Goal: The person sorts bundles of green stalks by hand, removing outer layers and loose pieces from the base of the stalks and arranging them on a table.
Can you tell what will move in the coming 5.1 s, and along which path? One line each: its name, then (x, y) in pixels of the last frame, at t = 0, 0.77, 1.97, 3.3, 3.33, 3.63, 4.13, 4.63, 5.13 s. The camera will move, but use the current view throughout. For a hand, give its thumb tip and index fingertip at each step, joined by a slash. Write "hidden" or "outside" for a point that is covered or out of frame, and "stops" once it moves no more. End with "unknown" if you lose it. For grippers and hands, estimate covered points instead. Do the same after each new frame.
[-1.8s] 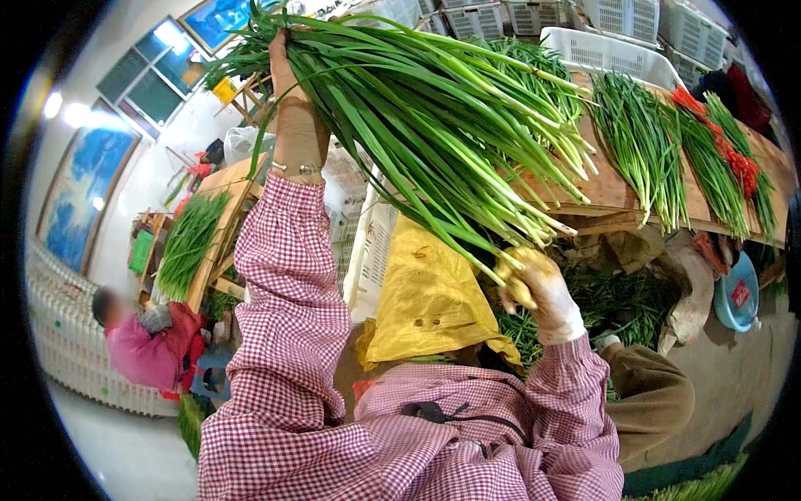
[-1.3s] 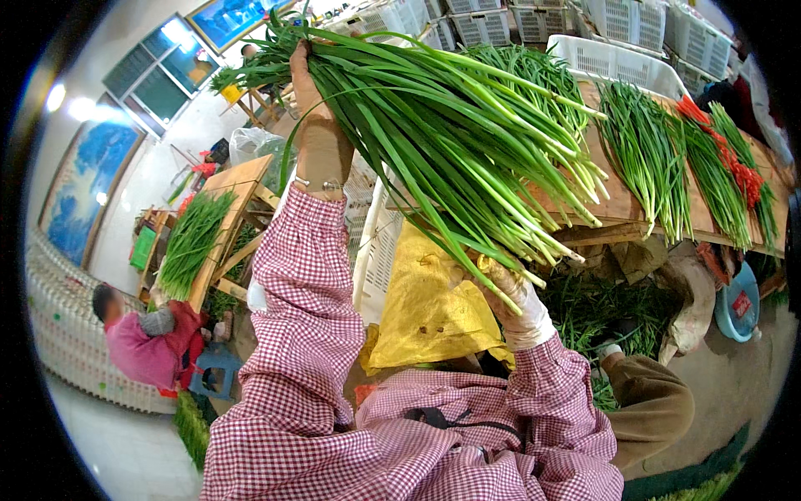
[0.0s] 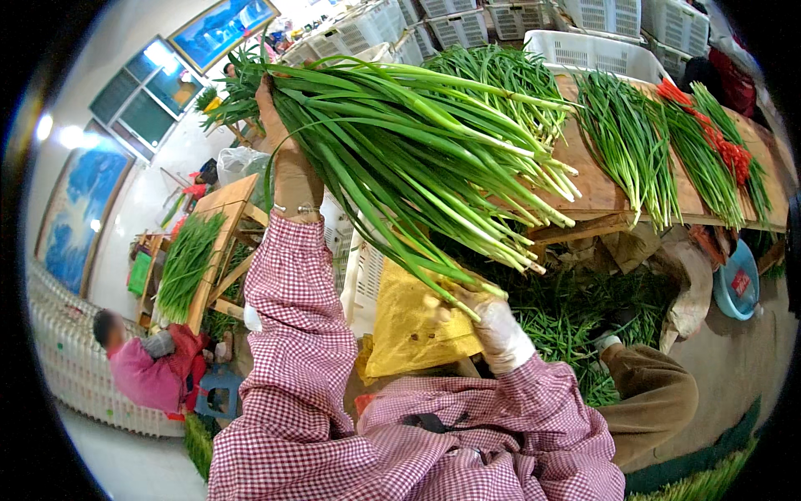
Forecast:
bunch of green stalks: (398, 148) (357, 183) (382, 172) (651, 203) (649, 204) (645, 213) (554, 186) (446, 182) (442, 183)
left hand: (260, 77)/(285, 66) (261, 100)/(272, 87) (292, 59)/(307, 51) (761, 155)/(675, 37) (764, 156)/(673, 32) outside (552, 180)/(539, 148) (413, 104)/(432, 104) (409, 120)/(429, 119)
right hand: (453, 288)/(441, 275) (532, 331)/(535, 327) (513, 295)/(507, 291) (635, 179)/(638, 130) (636, 176)/(636, 133) (662, 191)/(630, 154) (560, 211)/(520, 180) (648, 197)/(629, 182) (542, 204)/(540, 192)

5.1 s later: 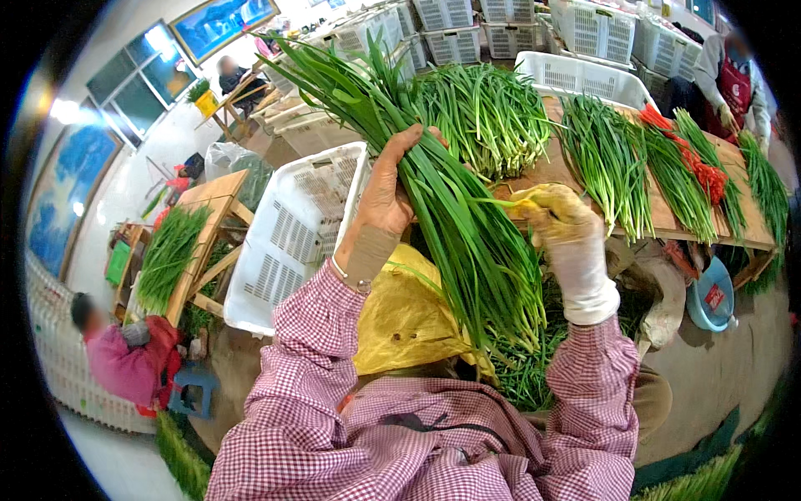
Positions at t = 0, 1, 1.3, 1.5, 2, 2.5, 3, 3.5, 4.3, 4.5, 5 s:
bunch of green stalks: (438, 188) (422, 207) (408, 207) (404, 209) (394, 216) (390, 209) (372, 211) (384, 200) (427, 193) stops
left hand: (415, 129)/(431, 130) (366, 131)/(379, 130) (351, 135)/(364, 136) (352, 133)/(365, 133) (325, 136)/(345, 140) (318, 130)/(340, 134) (285, 141)/(298, 144) (307, 129)/(318, 117) (368, 113)/(385, 109) (376, 111)/(397, 109) (389, 114)/(410, 114)
right hand: (526, 210)/(525, 200) (504, 269)/(509, 246) (496, 261)/(504, 237) (504, 243)/(507, 230) (553, 256)/(543, 247) (505, 255)/(507, 249) (569, 343)/(573, 347) (540, 231)/(524, 226) (536, 240)/(522, 235) (536, 235)/(520, 224) (536, 199)/(517, 189)

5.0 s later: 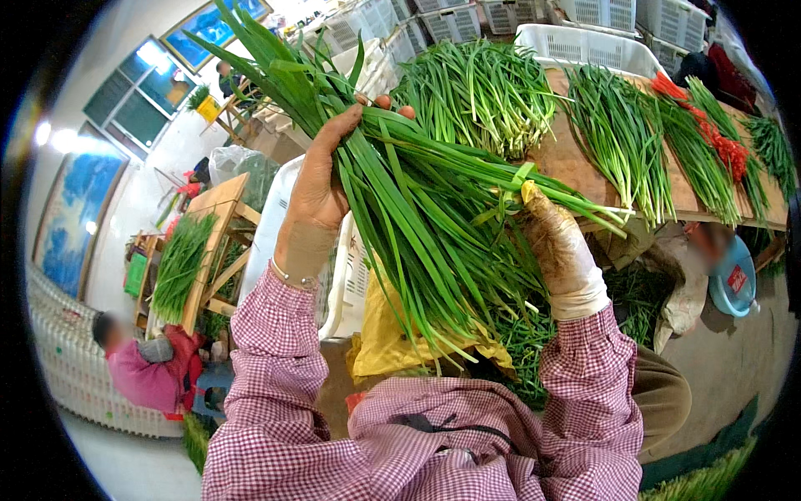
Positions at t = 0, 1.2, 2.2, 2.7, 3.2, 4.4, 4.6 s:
bunch of green stalks: (413, 194) (391, 212) (383, 183) (402, 157) (375, 140) (392, 151) (365, 129)
left hand: (355, 107)/(383, 103) (319, 126)/(341, 118) (264, 81)/(291, 63) (293, 31)/(329, 18) (257, 43)/(283, 25) (272, 45)/(297, 29) (257, 37)/(280, 23)
right hand: (537, 188)/(515, 177) (659, 223)/(638, 206) (522, 247)/(500, 231) (556, 209)/(538, 191) (540, 291)/(535, 280) (555, 304)/(539, 300) (554, 318)/(563, 308)

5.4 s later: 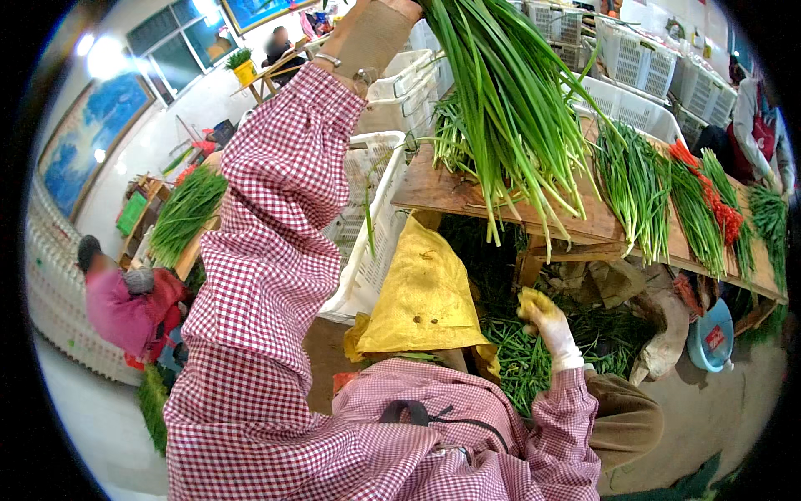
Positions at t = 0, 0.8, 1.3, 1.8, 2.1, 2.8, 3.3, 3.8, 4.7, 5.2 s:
bunch of green stalks: (501, 81) (511, 88) (514, 98) (522, 91) (514, 93) (603, 143) (605, 175) (603, 195) (605, 176) (595, 174)
left hand: outside outside outside outside outside outside (620, 50)/(631, 60) (617, 114)/(588, 86) (593, 244)/(586, 210) (564, 188)/(553, 176)
right hand: (529, 304)/(525, 293) (526, 267)/(522, 250) (529, 224)/(508, 218) (528, 239)/(512, 240) (535, 314)/(530, 319) (704, 298)/(672, 262) (628, 310)/(634, 276) (633, 264)/(642, 263) (642, 259)/(654, 245) (665, 249)/(667, 251)

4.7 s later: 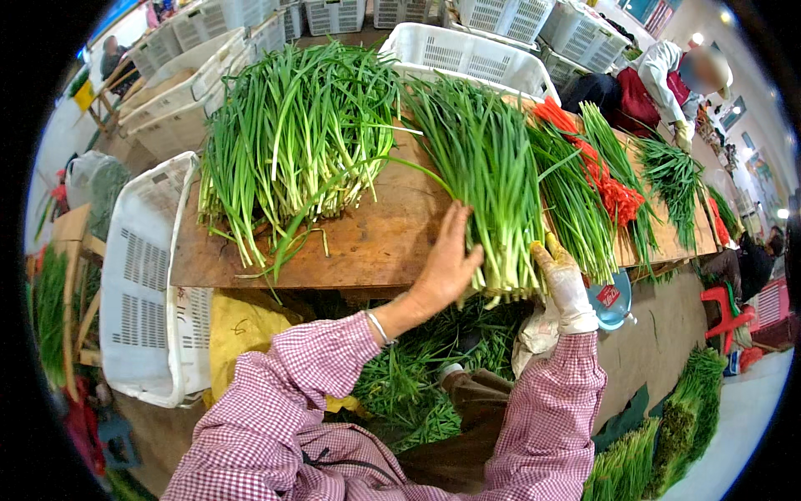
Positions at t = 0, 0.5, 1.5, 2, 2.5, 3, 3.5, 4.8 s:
left hand: (480, 249)/(463, 210) (438, 193)/(419, 175) (423, 243)/(426, 212) (425, 255)/(424, 217) (409, 283)/(413, 254) (338, 401)/(352, 385) (251, 237)/(262, 223) (244, 198)/(276, 202)
right hand: (534, 249)/(542, 230) (558, 235)/(555, 232) (411, 317)/(416, 312) (580, 285)/(579, 275) (472, 284)/(468, 252) (329, 215)/(357, 171) (299, 179)/(341, 118) (254, 243)/(268, 200)

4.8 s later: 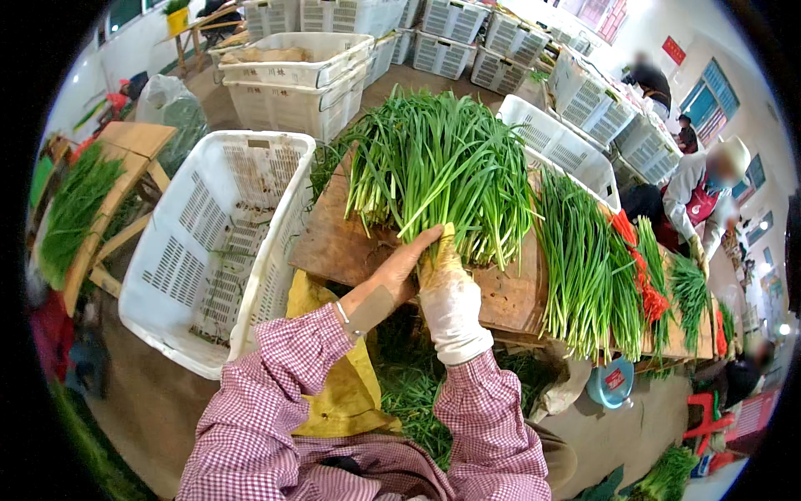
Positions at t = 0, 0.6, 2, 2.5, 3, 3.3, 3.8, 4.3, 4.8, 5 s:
bunch of green stalks: (444, 182) (434, 192) (437, 196) (466, 123) (425, 179) (423, 188) (454, 95) (470, 215) (448, 289) (441, 290)
left hand: (439, 227)/(444, 235) (431, 247)/(437, 243) (428, 245)/(439, 249) (448, 137)/(457, 148) (407, 239)/(411, 240) (421, 250)/(424, 245) (428, 92)/(439, 107) (459, 310)/(456, 315) (433, 394)/(432, 386) (431, 402)/(432, 399)
right hand: (428, 264)/(454, 235) (468, 265)/(478, 255) (438, 296)/(431, 284) (463, 243)/(468, 227) (423, 249)/(415, 268) (413, 268)/(407, 287) (444, 320)/(430, 327) (473, 367)/(453, 341) (461, 348)/(430, 338) (454, 346)/(410, 337)

